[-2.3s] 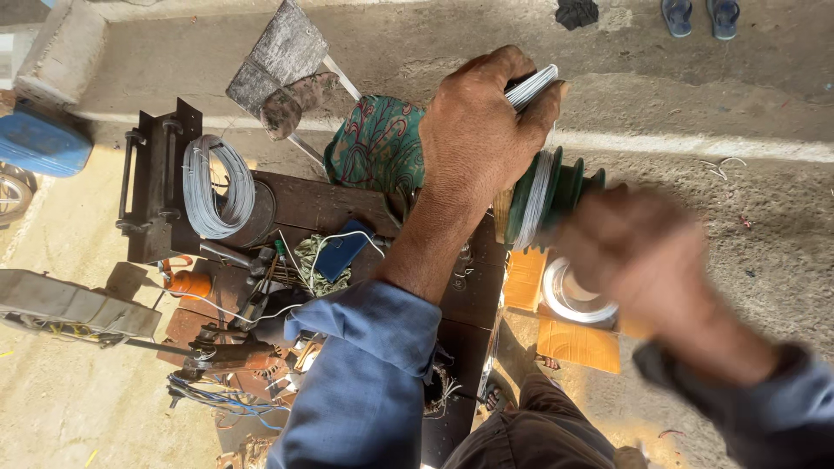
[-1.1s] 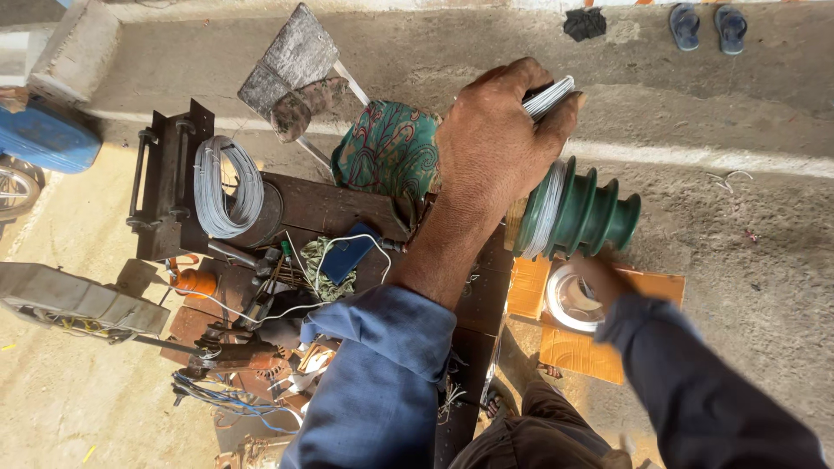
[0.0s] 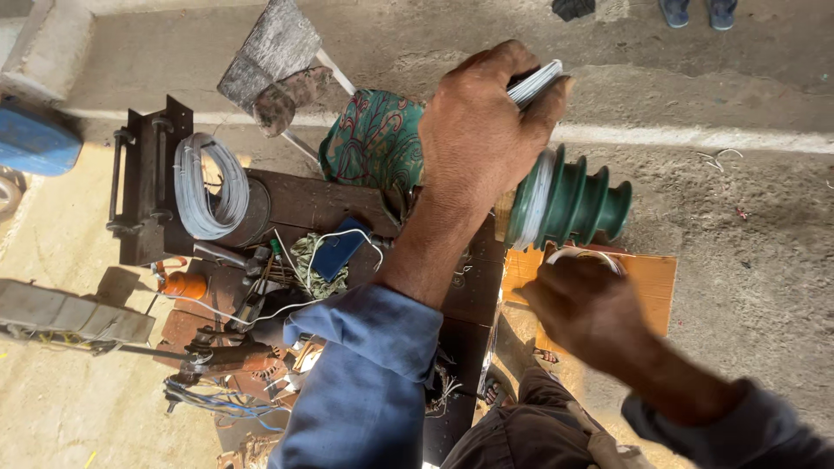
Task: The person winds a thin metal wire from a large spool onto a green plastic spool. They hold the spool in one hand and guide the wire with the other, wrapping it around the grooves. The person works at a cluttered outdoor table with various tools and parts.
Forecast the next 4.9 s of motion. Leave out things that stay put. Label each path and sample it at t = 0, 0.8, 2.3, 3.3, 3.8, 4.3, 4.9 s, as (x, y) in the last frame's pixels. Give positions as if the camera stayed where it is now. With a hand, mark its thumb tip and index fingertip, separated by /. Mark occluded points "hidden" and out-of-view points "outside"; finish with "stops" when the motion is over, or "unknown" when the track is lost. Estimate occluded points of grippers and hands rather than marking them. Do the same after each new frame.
thin white wire strand: (524, 289) (523, 280) (520, 255) (519, 251) (559, 104) (517, 262) (575, 141)
right hand: (536, 284)/(544, 285) (535, 282)/(546, 286) (521, 255)/(525, 265) (522, 247)/(529, 259) (562, 107)/(587, 111) (515, 263)/(521, 275) (587, 132)/(610, 136)

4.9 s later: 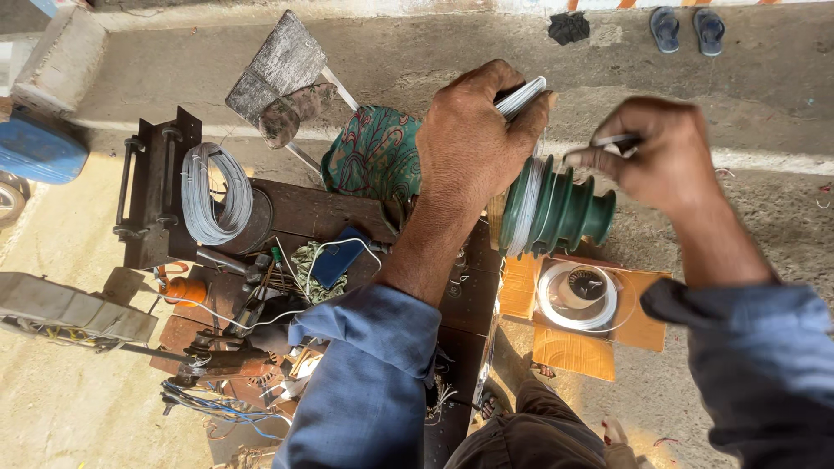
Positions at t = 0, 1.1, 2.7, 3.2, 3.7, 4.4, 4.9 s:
green stepped plastic spool: (555, 208) (554, 209) (570, 172) (568, 199) (537, 228) (537, 212) (546, 204)
small bundle of coiled white wire: (521, 98) (517, 99) (509, 135) (518, 122) (499, 123) (501, 128) (498, 121)
thin white wire strand: (566, 155) (565, 173) (529, 207) hidden hidden (544, 156) (548, 209)
left hand: (550, 99)/(523, 95) (545, 101)/(517, 97) (509, 169)/(484, 144) (514, 110)/(500, 91) (510, 130)/(499, 111) (511, 135)/(507, 110) (506, 121)/(509, 89)
right hand: (576, 147)/(598, 151) (553, 165)/(559, 171) (538, 208)/(545, 208) (525, 222)/(527, 230) (511, 288)/(512, 288) (552, 155)/(568, 161) (528, 221)/(525, 216)

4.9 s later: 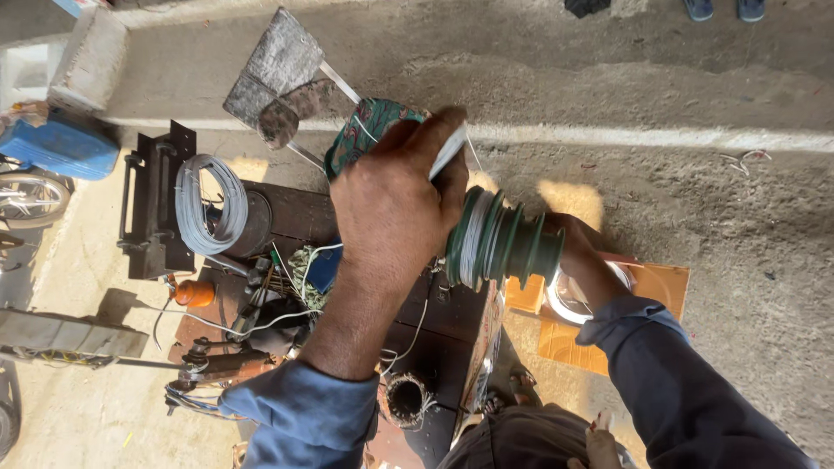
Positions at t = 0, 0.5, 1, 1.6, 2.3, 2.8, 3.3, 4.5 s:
green stepped plastic spool: (503, 242) (500, 250) (500, 249) (500, 250) (486, 249) (494, 249) (502, 248) (504, 249)
thin white wire strand: (542, 216) (486, 331) (496, 275) (512, 190) (501, 242) (485, 325) hidden (525, 176)
right hand: (520, 229)/(517, 223) (489, 336)/(496, 333) (529, 216)/(520, 207) (516, 188)/(539, 183) (510, 235)/(529, 227) (493, 326)/(497, 322) (550, 191)/(538, 200) (531, 173)/(559, 177)

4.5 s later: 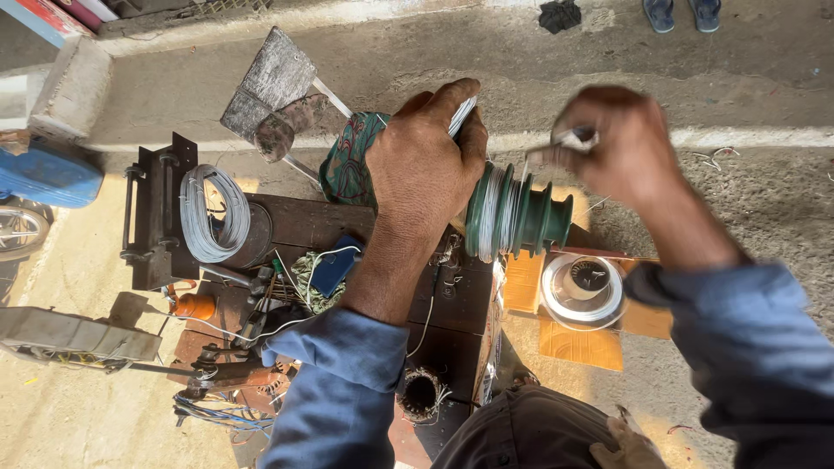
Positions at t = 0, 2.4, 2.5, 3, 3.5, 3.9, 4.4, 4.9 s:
thin white wire strand: (528, 156) hidden hidden (533, 155) (519, 263) (522, 261) (547, 158) (522, 205)
right hand: (534, 153)/(559, 155) (539, 183)/(525, 192) (511, 256)/(517, 266) (539, 139)/(545, 139) (527, 263)/(542, 258) (506, 266)/(519, 268) (538, 151)/(560, 165) (528, 205)/(545, 195)

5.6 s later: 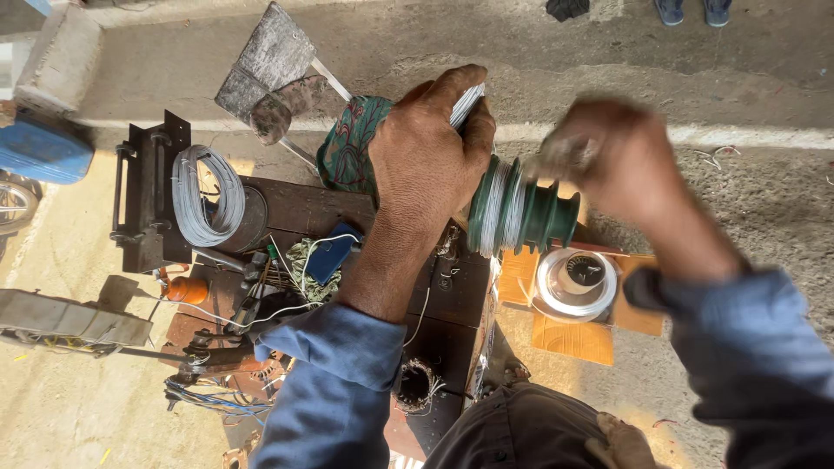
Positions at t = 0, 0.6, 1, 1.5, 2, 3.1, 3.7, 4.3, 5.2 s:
thin white wire strand: (528, 167) (512, 249) (514, 263) (537, 155) (517, 207) (510, 274) hidden hidden (510, 272)
right hand: (539, 159)/(558, 161) (519, 250)/(530, 251) (507, 266)/(516, 265) (535, 136)/(553, 149) (523, 207)/(546, 190) (500, 285)/(513, 287) (526, 210)/(525, 211) (530, 196)/(524, 197) (501, 267)/(507, 276)

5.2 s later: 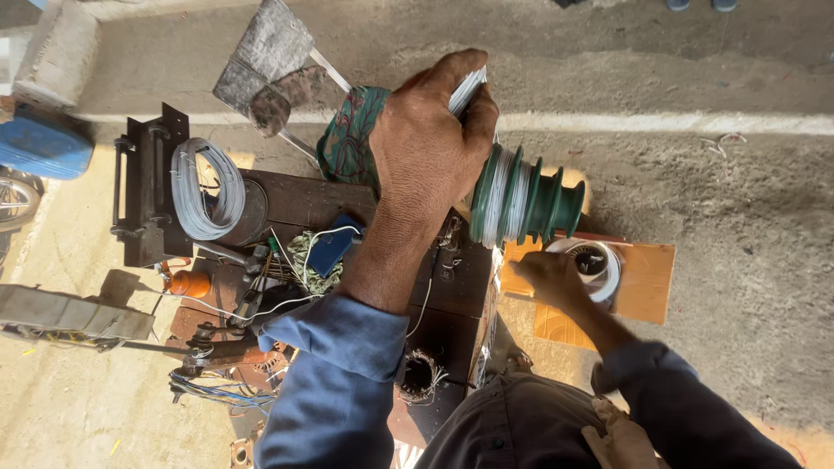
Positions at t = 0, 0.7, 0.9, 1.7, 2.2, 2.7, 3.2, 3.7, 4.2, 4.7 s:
thin white wire strand: (512, 263) (522, 246) (502, 266) (518, 199) (502, 290) (515, 226) (533, 141) (491, 304) (508, 243) (530, 163)
right hand: (503, 258)/(509, 268) (520, 241)/(524, 248) (505, 267)/(523, 265) (527, 193)/(535, 194) (499, 291)/(508, 290) (525, 205)/(521, 201) (536, 140)/(557, 134) (493, 302)/(506, 300) (529, 200)/(533, 205) (536, 158)/(559, 149)

